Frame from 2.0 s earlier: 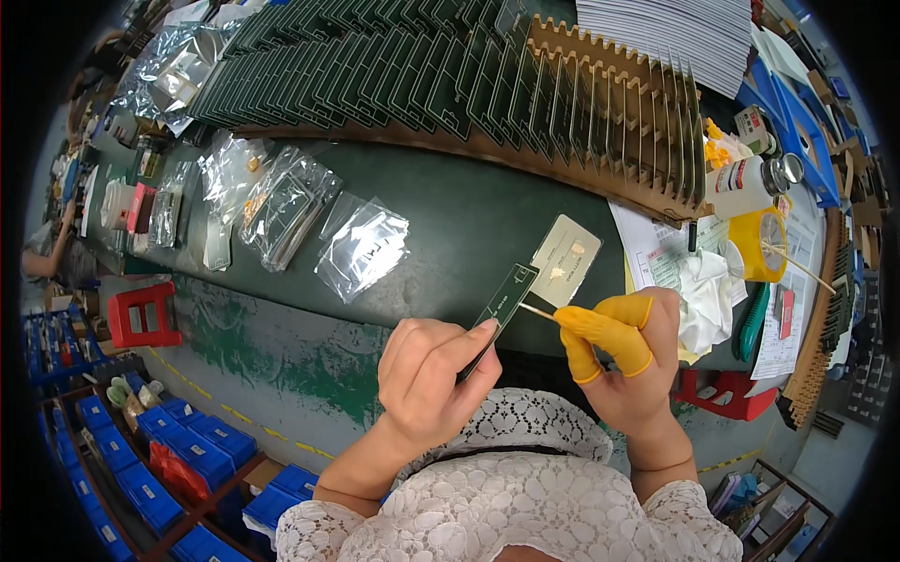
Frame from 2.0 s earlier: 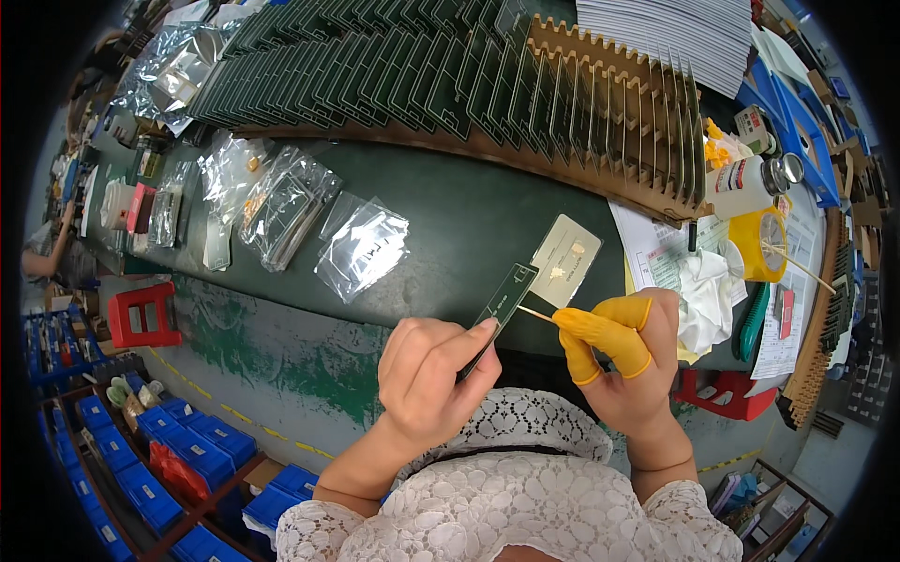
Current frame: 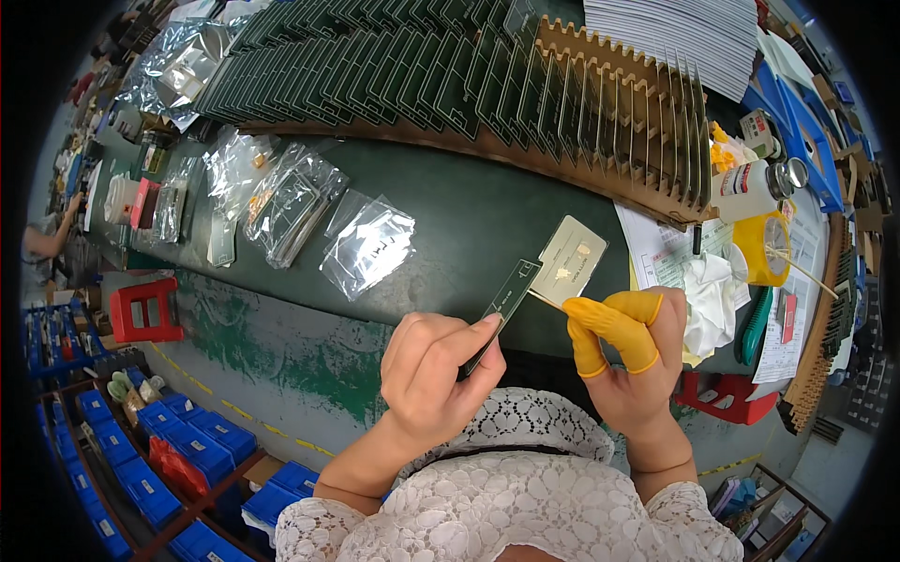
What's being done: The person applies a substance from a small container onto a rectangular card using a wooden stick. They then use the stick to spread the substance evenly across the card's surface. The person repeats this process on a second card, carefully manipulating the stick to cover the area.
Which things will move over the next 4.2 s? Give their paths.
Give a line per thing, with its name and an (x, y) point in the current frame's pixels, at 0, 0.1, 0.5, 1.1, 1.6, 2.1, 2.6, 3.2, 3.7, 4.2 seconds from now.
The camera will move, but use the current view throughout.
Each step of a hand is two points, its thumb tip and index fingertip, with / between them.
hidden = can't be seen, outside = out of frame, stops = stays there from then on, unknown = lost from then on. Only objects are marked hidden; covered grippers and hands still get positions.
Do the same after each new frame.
thin wooden stick: (553, 303) (554, 302) (554, 302) (554, 303) (558, 301) (554, 303) (549, 308) (581, 288) (582, 284) (564, 312)
right hand: (570, 332)/(579, 302) (571, 329)/(579, 301) (570, 328)/(578, 301) (571, 326)/(578, 298) (572, 324)/(581, 295) (569, 327)/(578, 298) (564, 332)/(570, 305) (597, 311)/(602, 289) (597, 309)/(602, 287) (579, 332)/(588, 307)

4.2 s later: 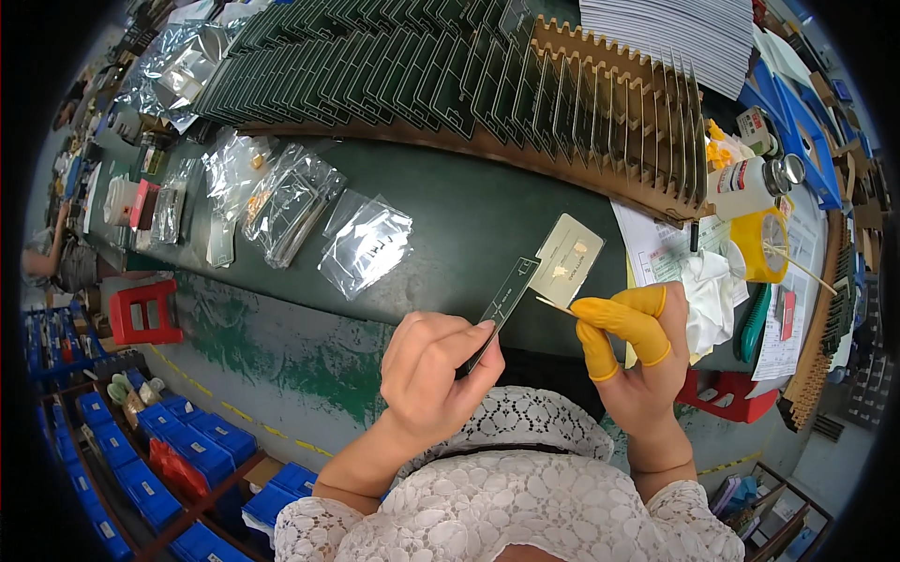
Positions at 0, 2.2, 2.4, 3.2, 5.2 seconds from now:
thin wooden stick: (561, 309) (542, 313) (544, 308) (535, 319) (536, 319)
right hand: (576, 330)/(584, 304) (561, 333)/(567, 306) (562, 330)/(567, 303) (553, 340)/(559, 313) (554, 343)/(558, 316)

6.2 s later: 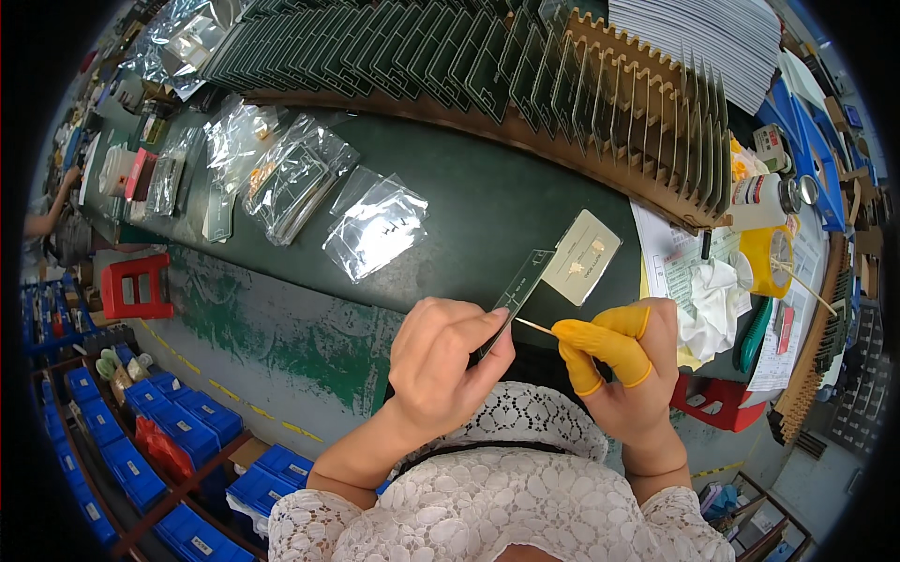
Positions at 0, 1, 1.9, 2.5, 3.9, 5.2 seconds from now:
thin wooden stick: (541, 329) (600, 297) (552, 315) (556, 310) (548, 319) (547, 320)
right hand: (564, 347)/(573, 324) (609, 319)/(617, 296) (567, 341)/(578, 317) (568, 337)/(581, 312) (563, 343)/(573, 315) (563, 342)/(573, 314)

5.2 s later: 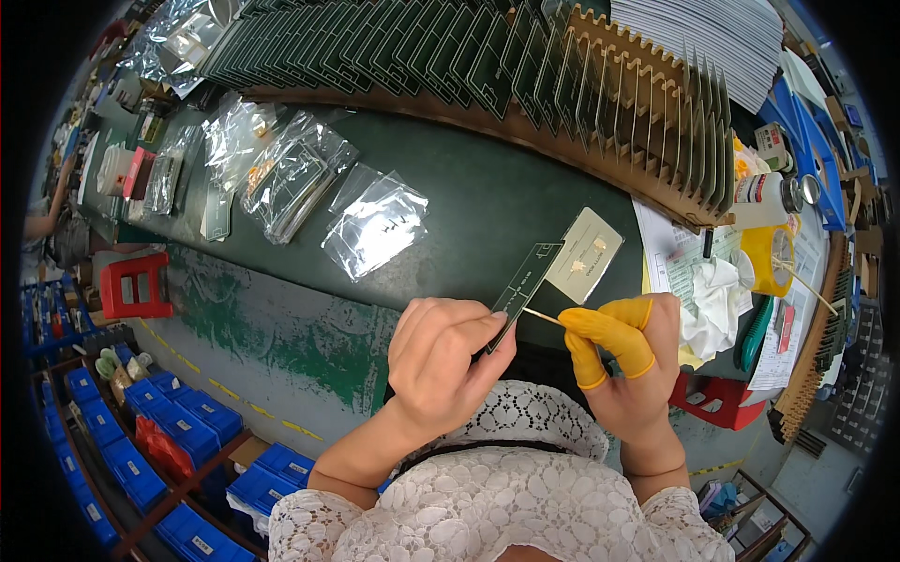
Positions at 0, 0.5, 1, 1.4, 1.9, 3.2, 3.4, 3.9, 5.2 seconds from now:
thin wooden stick: (548, 319) (547, 322) (598, 298) (594, 281) (566, 329) (552, 313) (549, 317) (548, 319) hidden
left hand: (499, 316)/(495, 320) (499, 316)/(495, 320) (495, 315)/(483, 314) (493, 309)/(481, 307) (500, 308)/(493, 313) stops
right hand: (565, 341)/(575, 313) (563, 341)/(573, 316) (600, 319)/(614, 295) (605, 303)/(612, 283) (576, 349)/(589, 327) (563, 340)/(573, 316) stops

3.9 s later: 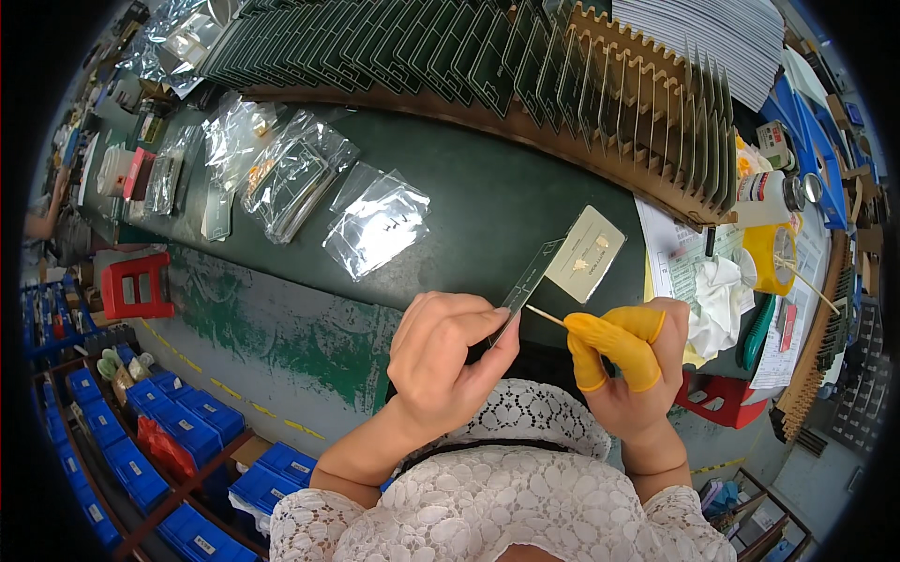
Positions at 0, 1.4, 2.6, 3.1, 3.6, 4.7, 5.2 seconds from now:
thin wooden stick: (551, 318) hidden (550, 321) (614, 272) (601, 275) (542, 329) (540, 331)

